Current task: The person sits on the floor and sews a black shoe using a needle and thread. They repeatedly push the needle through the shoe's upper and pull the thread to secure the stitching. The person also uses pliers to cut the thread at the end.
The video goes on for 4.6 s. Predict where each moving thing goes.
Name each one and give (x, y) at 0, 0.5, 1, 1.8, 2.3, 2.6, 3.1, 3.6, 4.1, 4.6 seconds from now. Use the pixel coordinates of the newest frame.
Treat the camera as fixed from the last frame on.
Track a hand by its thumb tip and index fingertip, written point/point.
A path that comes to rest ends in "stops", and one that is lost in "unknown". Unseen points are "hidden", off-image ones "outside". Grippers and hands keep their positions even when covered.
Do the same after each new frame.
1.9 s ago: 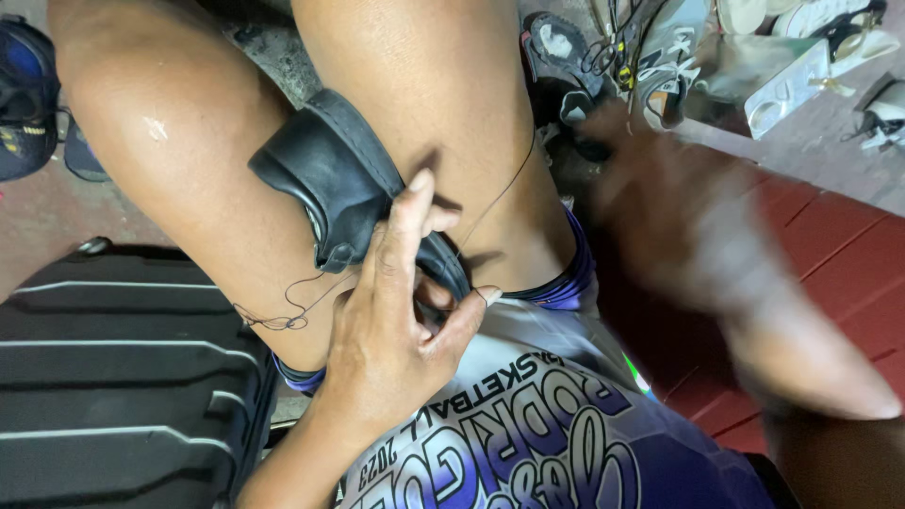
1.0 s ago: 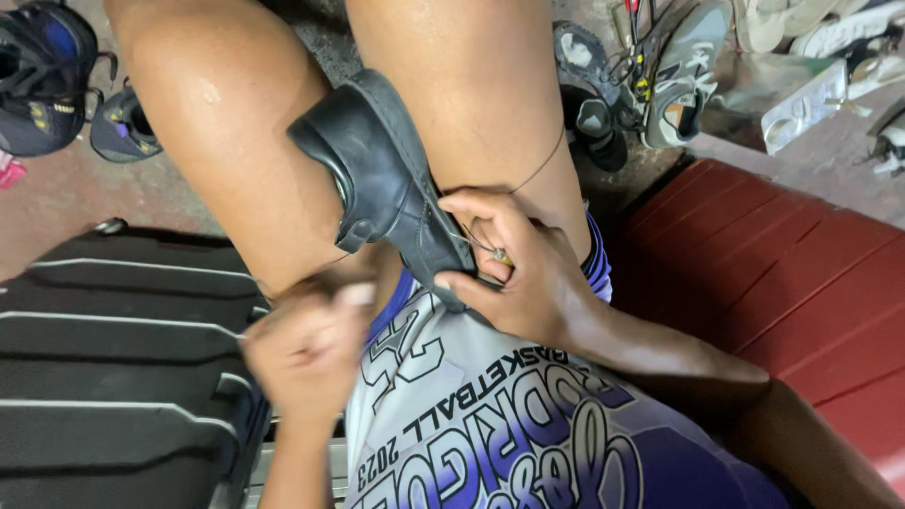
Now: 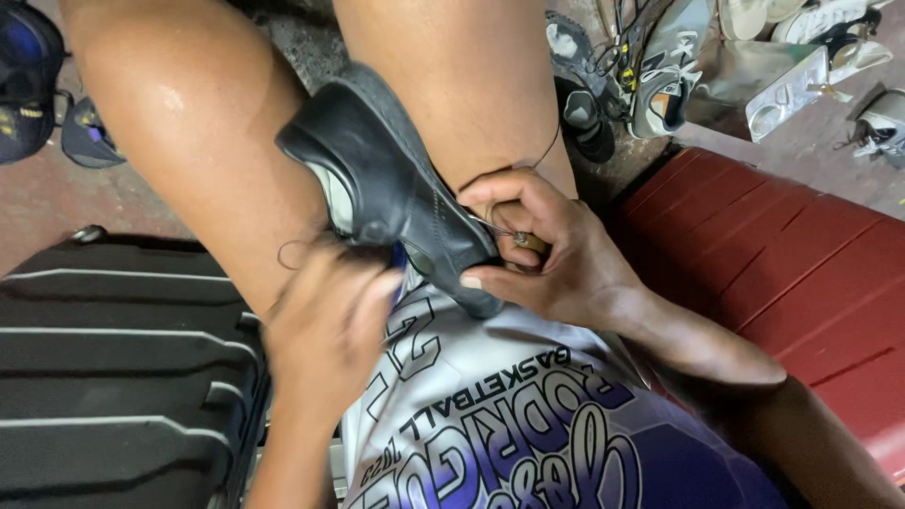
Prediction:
black leather shoe: (387, 184) (431, 179) (399, 179) (385, 190) (386, 192) (382, 205) (381, 198) stops
brass-handled sewing awl: (518, 238) (555, 231) (521, 241) (542, 237) (562, 234) (521, 247) (500, 250) (484, 253) (473, 253) hidden
black thread: (516, 170) (296, 242) (539, 168) (552, 181) (542, 162) (538, 180) (533, 170) (526, 201) stops
left hand: (383, 287)/(378, 279) (141, 327)/(144, 323) (439, 244)/(436, 226) (358, 319)/(362, 335) (418, 268)/(407, 250) (425, 280)/(415, 268) (446, 279)/(394, 297) (426, 266)/(388, 306) (429, 267)/(393, 308) (436, 267)/(397, 313)
right hand: (468, 281)/(469, 203) (503, 274)/(513, 194) (472, 277)/(470, 193) (501, 280)/(511, 254) (538, 242)/(541, 266) (487, 264)/(513, 278) (512, 222)/(512, 258) (543, 259)/(505, 238) (522, 266)/(476, 242) (510, 278)/(484, 234)

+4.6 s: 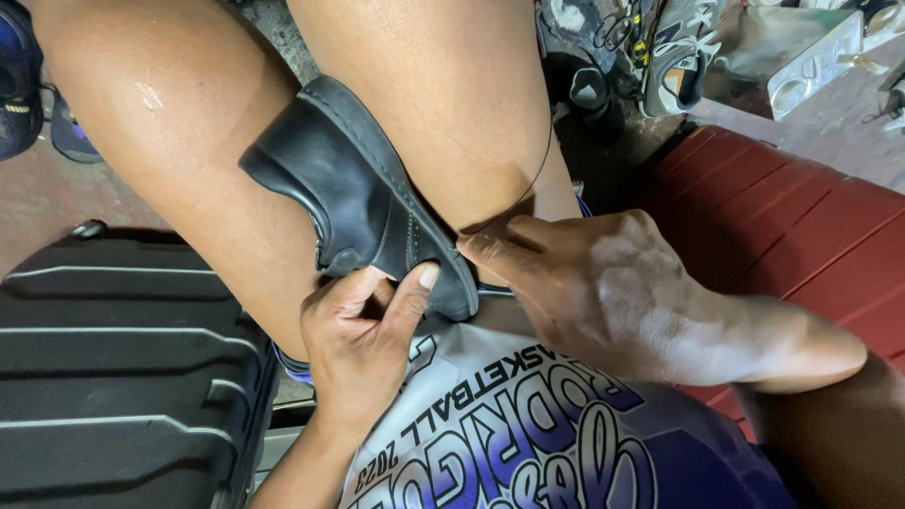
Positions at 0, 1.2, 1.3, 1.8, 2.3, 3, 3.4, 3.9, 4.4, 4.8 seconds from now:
brass-handled sewing awl: hidden (456, 241) (453, 238) (521, 238) (525, 234) (532, 241) (471, 247) (460, 240) (453, 241) hidden
black thread: (523, 195) (318, 304) (323, 300) (299, 284) (324, 279) (368, 259) (326, 263) (421, 214) (518, 165) (481, 198)
left hand: (427, 270)/(389, 321) (173, 337)/(182, 330) (223, 342)/(222, 323) (395, 273)/(385, 269) (413, 267)/(405, 264) (365, 265)/(385, 268) (403, 266)/(391, 294) (405, 261)/(385, 288) (400, 269)/(385, 296) (398, 274)/(394, 263)
right hand: (506, 280)/(476, 234) (490, 241)/(477, 236) (490, 233)/(479, 234) (505, 243)/(484, 230) (512, 240)/(491, 222) (503, 241)/(499, 234) (492, 253)/(488, 239) (484, 248)/(483, 236) (459, 261)/(487, 240) (528, 213)/(601, 198)

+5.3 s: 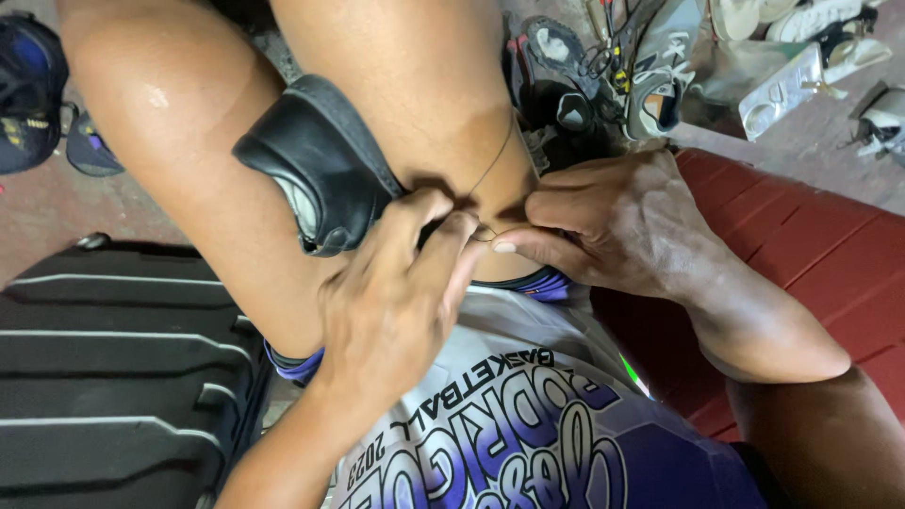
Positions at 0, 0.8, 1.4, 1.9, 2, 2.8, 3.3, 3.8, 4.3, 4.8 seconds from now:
black leather shoe: (344, 184) (353, 177) (346, 177) (365, 184) (364, 179) (363, 179) (359, 179) (367, 188) (357, 183) (366, 179)
brass-handled sewing awl: hidden (536, 256) (636, 131) (547, 212) (532, 214) (494, 248) (488, 239) (500, 263) (486, 256) (571, 168)
black thread: (484, 212) (479, 263) (491, 198) (482, 211) (477, 211) (515, 184) (286, 282) (478, 226) (473, 254) (469, 236)
left hand: (476, 251)/(457, 222) (469, 284)/(451, 173) (477, 283)/(405, 158) (349, 296)/(367, 266) (377, 272)/(376, 242) (329, 305)/(306, 348) (334, 314)/(351, 292) (416, 257)/(392, 280) (389, 261)/(359, 297) (402, 256)/(395, 266)
right hand: (503, 245)/(556, 226) (497, 276)/(495, 260) (634, 166)/(627, 148) (544, 214)/(508, 180) (531, 242)/(511, 193) (431, 276)/(437, 193) (436, 273)/(433, 195) (515, 306)/(502, 204) (482, 266)/(502, 259) (561, 202)/(547, 227)

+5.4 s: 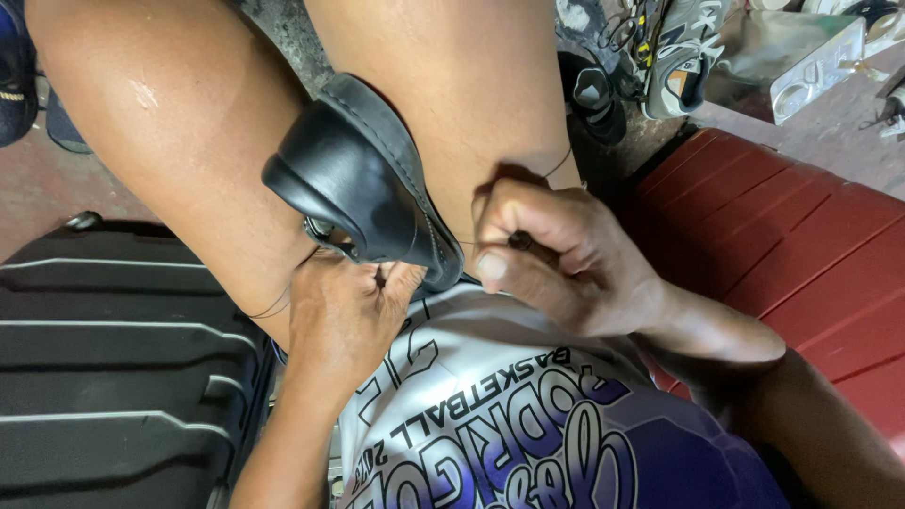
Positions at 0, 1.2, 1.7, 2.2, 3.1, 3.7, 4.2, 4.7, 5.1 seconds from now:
black leather shoe: (365, 184) (341, 156) (342, 162) (346, 161) (356, 162) (395, 167) (391, 175) (381, 186) (369, 190)
brass-handled sewing awl: (519, 239) (491, 216) (442, 224) (438, 219) (488, 202) (523, 191) (523, 201) (464, 225) (457, 228)
black thread: (470, 243) (506, 184) (521, 177) (521, 177) (248, 303) (276, 278) stops
left hand: (423, 252)/(409, 259) (405, 246)/(374, 285) (409, 250)/(406, 247) (411, 246)/(377, 292) (348, 287)/(356, 271) (382, 278)/(364, 261) (379, 280)/(402, 281) (397, 248)/(406, 269) (412, 250)/(412, 272)
right hand: (480, 266)/(508, 273) (529, 226)/(497, 222) (480, 236)/(445, 208) (492, 246)/(451, 203) (460, 208)/(458, 222) (491, 207)/(475, 188) (486, 218)/(476, 204) (478, 226)/(473, 220) (492, 228)/(464, 224)

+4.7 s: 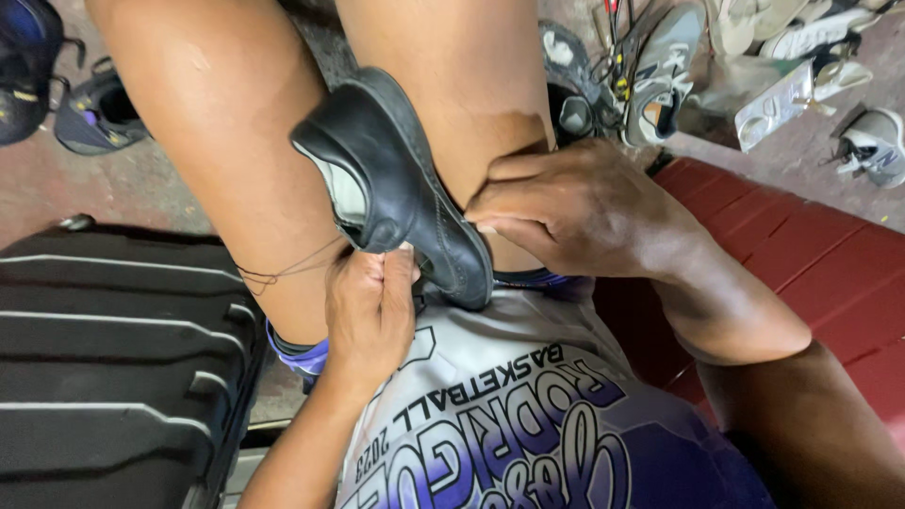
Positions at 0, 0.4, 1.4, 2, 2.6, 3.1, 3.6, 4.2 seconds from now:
black leather shoe: (396, 184) (384, 187) (400, 188) (388, 179) (395, 157) (376, 171) (375, 170) (391, 173)
brass-handled sewing awl: (474, 223) (466, 226) (513, 205) (531, 215) (559, 229) (571, 230) (571, 211) (571, 185)
black thread: (294, 266) (293, 269) (293, 270) (493, 201) (530, 209) (505, 252) (518, 157) (497, 184)
left hand: (406, 244)/(412, 267) (419, 248)/(418, 271) (436, 249)/(413, 284) (409, 301)/(394, 265) (461, 247)/(461, 216) (497, 259)/(481, 146) (501, 264)/(452, 134) (353, 284)/(374, 260)
right hand: (487, 225)/(482, 219) (500, 228)/(473, 223) (504, 227)/(568, 199) (548, 209)/(612, 198) (493, 273)/(491, 179) (521, 250)/(513, 239) unknown

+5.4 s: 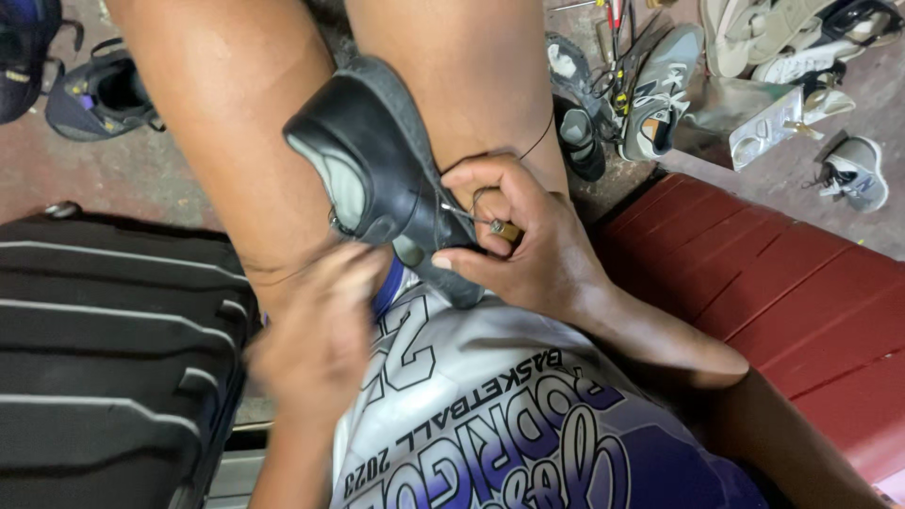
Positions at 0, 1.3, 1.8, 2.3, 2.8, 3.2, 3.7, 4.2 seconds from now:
black leather shoe: (382, 173) (391, 180) (379, 181) (386, 181) (382, 183) (387, 189) (387, 175) (358, 171)
brass-handled sewing awl: (498, 226) (505, 223) (481, 223) (484, 223) (591, 207) (514, 225) (536, 176) (524, 203)
black thread: (488, 191) (290, 270) (280, 277) (278, 269) (492, 232) (526, 169) (479, 225) (273, 255)
left hand: (339, 281)/(347, 265) (403, 270)/(405, 246) (417, 254)/(396, 260) (353, 287)/(370, 308) (412, 254)/(398, 271) (434, 257)/(401, 289) (432, 259)/(414, 260) (405, 253)/(377, 294)
right hand: (442, 258)/(452, 178) (453, 280)/(458, 174) (453, 275)/(474, 202) (468, 271)/(483, 212) (559, 222)/(563, 232) (480, 242)/(502, 243) (522, 189)/(524, 214) (557, 213)/(530, 200)

